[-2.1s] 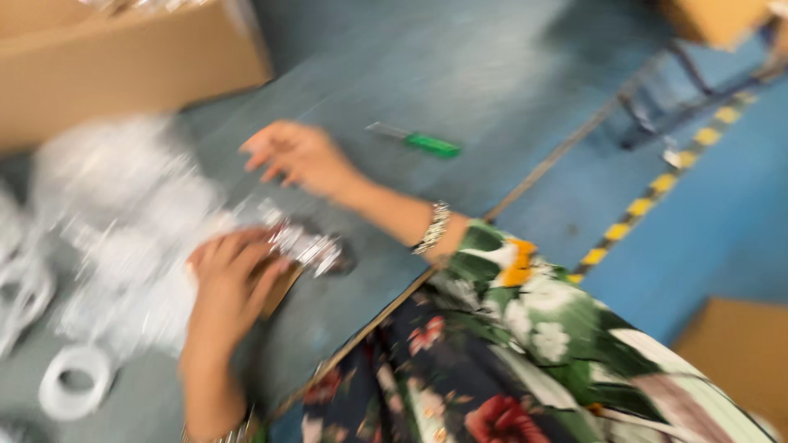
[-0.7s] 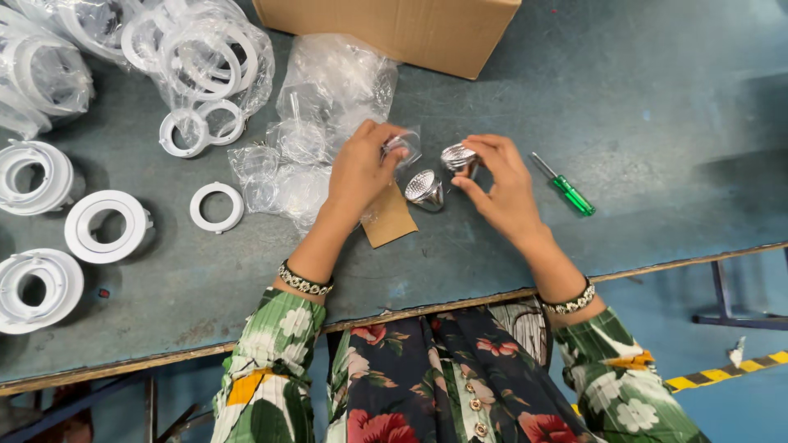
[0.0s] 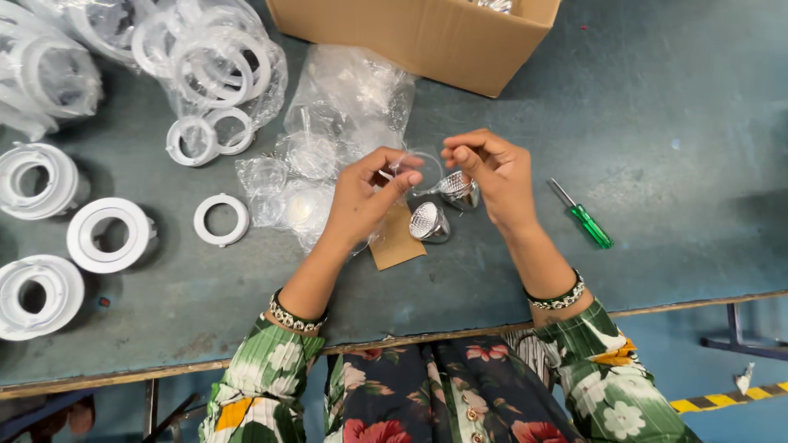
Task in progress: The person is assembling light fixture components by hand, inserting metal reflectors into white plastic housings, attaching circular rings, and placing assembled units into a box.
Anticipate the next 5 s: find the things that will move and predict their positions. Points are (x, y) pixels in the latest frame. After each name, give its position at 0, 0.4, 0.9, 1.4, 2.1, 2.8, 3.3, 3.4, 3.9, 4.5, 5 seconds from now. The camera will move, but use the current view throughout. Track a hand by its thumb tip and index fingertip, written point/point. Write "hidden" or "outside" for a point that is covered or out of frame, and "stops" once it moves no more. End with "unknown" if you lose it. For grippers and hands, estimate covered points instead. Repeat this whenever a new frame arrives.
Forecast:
clear round lens: (419, 172) (414, 173) (420, 183) (430, 191) (414, 167) (400, 166) (403, 166) (406, 167) (420, 175) (413, 159) (301, 113)
clear plastic lens wrapper: (419, 172) (417, 173) (421, 182) (431, 190) (416, 164) (423, 164) (421, 163) (426, 163) (432, 172) (437, 161) (430, 106)
left hand: (417, 176)/(417, 163) (415, 177)/(420, 157) (419, 185)/(427, 165) (421, 199)/(433, 169) (411, 171)/(404, 152) (382, 152)/(386, 148) (387, 154)/(388, 149) (389, 155)/(392, 151) (398, 162)/(411, 155) (409, 179)/(412, 138) (272, 134)/(286, 81)
right hand: (455, 152)/(448, 145) (451, 165)/(443, 164) (445, 173)/(439, 175) (436, 178)/(433, 170) (427, 170)/(428, 169) (461, 154)/(459, 160) (436, 162)/(427, 155) (436, 162)/(431, 163) (449, 165)/(443, 168) (436, 164)/(435, 162) (450, 114)/(455, 115)

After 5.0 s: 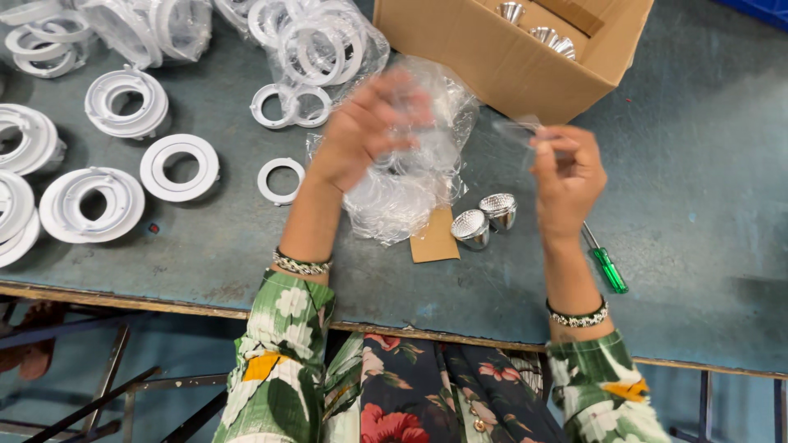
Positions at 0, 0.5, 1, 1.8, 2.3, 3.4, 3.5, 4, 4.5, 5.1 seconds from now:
clear round lens: (412, 111) (299, 65) (309, 62) (466, 177) (458, 178) (463, 178) (462, 177) (464, 176) (460, 178) (473, 180)
faceted silver reflector cup: (470, 228) (470, 228) (470, 228) (470, 228) (463, 236) (479, 181) (477, 180) (476, 176) (464, 176) (475, 176)
left hand: (387, 122)/(404, 82) (283, 76)/(298, 36) (292, 78)/(306, 38) (461, 201)/(470, 164) (457, 198)/(464, 162) (457, 197)/(466, 158) (457, 195)/(464, 158) (461, 196)/(462, 158) (471, 194)/(457, 162) (463, 180)/(461, 161)
right hand: (534, 143)/(538, 145) (375, 118)/(381, 110) (369, 115)/(365, 85) (483, 215)/(512, 183) (447, 251)/(462, 199) (453, 205)/(480, 167) (454, 202)/(477, 165) (459, 197)/(481, 169) (457, 200)/(473, 159) (480, 190)/(481, 155)

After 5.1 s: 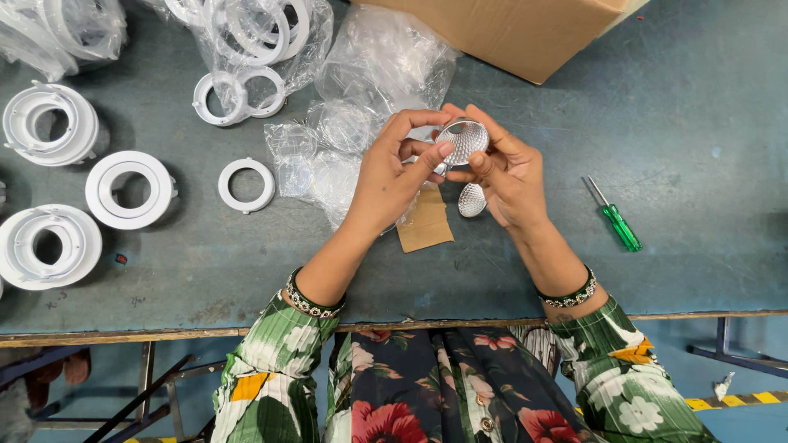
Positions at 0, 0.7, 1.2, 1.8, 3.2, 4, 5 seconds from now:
clear round lens: (462, 141) (467, 154) (469, 158) (462, 163) (469, 158) (470, 159) (460, 150)
faceted silver reflector cup: (462, 141) (467, 153) (469, 158) (462, 163) (468, 158) (468, 159) (460, 150)
left hand: (449, 146)/(445, 121) (459, 162)/(452, 137) (461, 167)/(457, 137) (455, 163)/(453, 143) (460, 175)/(456, 136) (464, 175)/(462, 140) (448, 158)/(450, 124)
right hand: (472, 152)/(470, 108) (483, 145)/(468, 128) (480, 153)/(472, 139) (481, 158)/(463, 139) (483, 150)/(464, 131) (472, 160)/(464, 150) (469, 156)/(460, 120)

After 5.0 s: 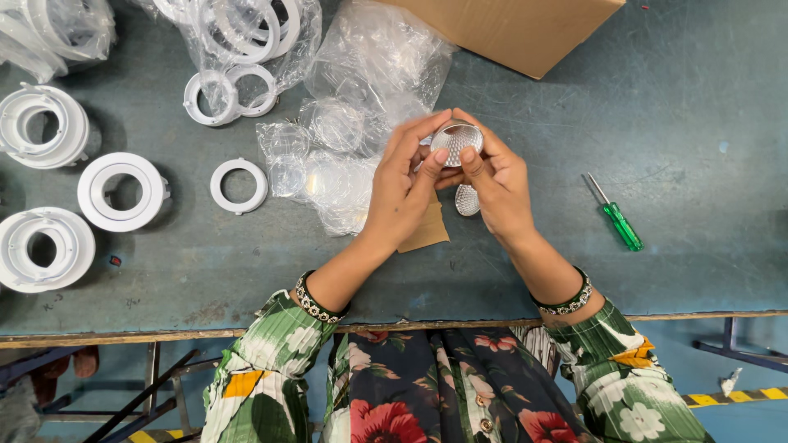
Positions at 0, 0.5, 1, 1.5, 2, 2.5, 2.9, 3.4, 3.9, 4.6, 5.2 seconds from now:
clear round lens: (457, 143) (461, 144) (461, 148) (467, 155) (466, 152) (464, 157) (468, 159) (463, 162) (458, 158) (452, 155) (444, 147)
faceted silver reflector cup: (457, 143) (461, 144) (461, 148) (467, 155) (466, 152) (464, 157) (467, 159) (462, 162) (456, 158) (452, 155) (444, 147)
left hand: (444, 151)/(446, 115) (452, 162)/(448, 119) (459, 170)/(450, 121) (463, 176)/(454, 122) (450, 160)/(454, 121) (453, 163)/(455, 129) (460, 171)/(460, 130) (452, 165)/(458, 130) (443, 165)/(453, 133) (440, 152)/(448, 125) (432, 139)/(442, 123)
right hand: (465, 148)/(457, 111) (465, 151)/(460, 117) (465, 160)/(462, 120) (468, 160)/(466, 124) (469, 155)/(464, 120) (485, 151)/(465, 125) (479, 154)/(473, 134) (469, 161)/(465, 142) (460, 163)/(462, 146) (473, 142)/(451, 129) (454, 155)/(447, 125)

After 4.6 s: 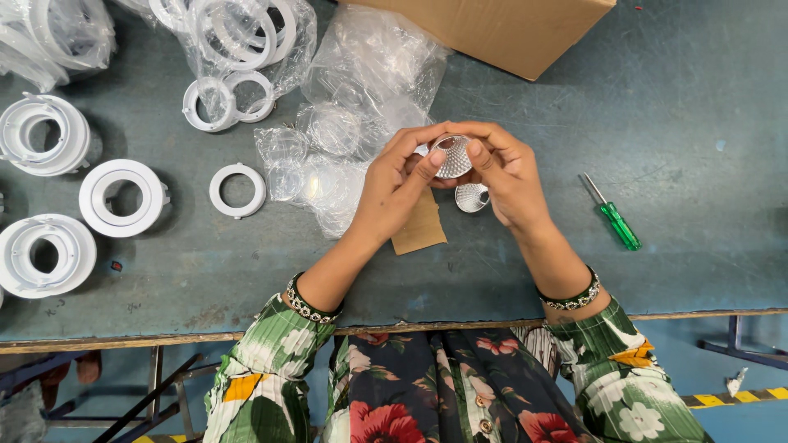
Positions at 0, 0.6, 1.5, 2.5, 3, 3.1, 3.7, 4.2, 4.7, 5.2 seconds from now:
clear round lens: (452, 156) (444, 148) (455, 149) (441, 122) (452, 131) (457, 134) (452, 130) (455, 128) (456, 133) (457, 144)
faceted silver reflector cup: (452, 156) (444, 148) (455, 149) (441, 122) (452, 131) (457, 134) (452, 130) (455, 128) (456, 133) (454, 145)
left hand: (439, 154)/(448, 126) (431, 140)/(442, 125) (452, 163)/(447, 121) (439, 144)/(438, 110) (453, 163)/(443, 114) (454, 163)/(446, 111) (442, 145)/(444, 105) (431, 139)/(442, 105) (434, 141)/(443, 104) (451, 154)/(449, 121)
right hand: (472, 144)/(451, 131) (454, 156)/(446, 127) (454, 152)/(458, 124) (481, 133)/(460, 97) (480, 141)/(461, 105) (475, 141)/(461, 107) (466, 144)/(458, 106) (468, 144)/(459, 107) (468, 148)/(463, 108) (463, 144)/(455, 111)

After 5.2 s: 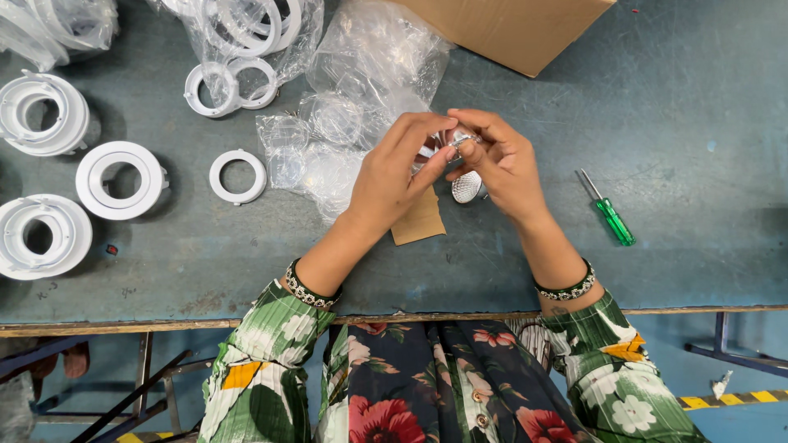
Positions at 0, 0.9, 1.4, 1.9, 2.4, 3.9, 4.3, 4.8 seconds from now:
clear round lens: (457, 141) (455, 150) (457, 146) (470, 129) hidden hidden hidden hidden
faceted silver reflector cup: (454, 143) (454, 150) (457, 146) (470, 129) hidden hidden hidden hidden
left hand: (451, 151)/(450, 119) (451, 148)/(451, 128) (437, 140)/(452, 118) (429, 125)/(431, 86) (347, 78)/(353, 75) (429, 154)/(423, 116) (445, 150)/(445, 138) (443, 152)/(447, 144)
right hand: (463, 142)/(455, 110) (469, 135)/(450, 125) (479, 131)/(455, 118) (496, 113)/(473, 97) unknown

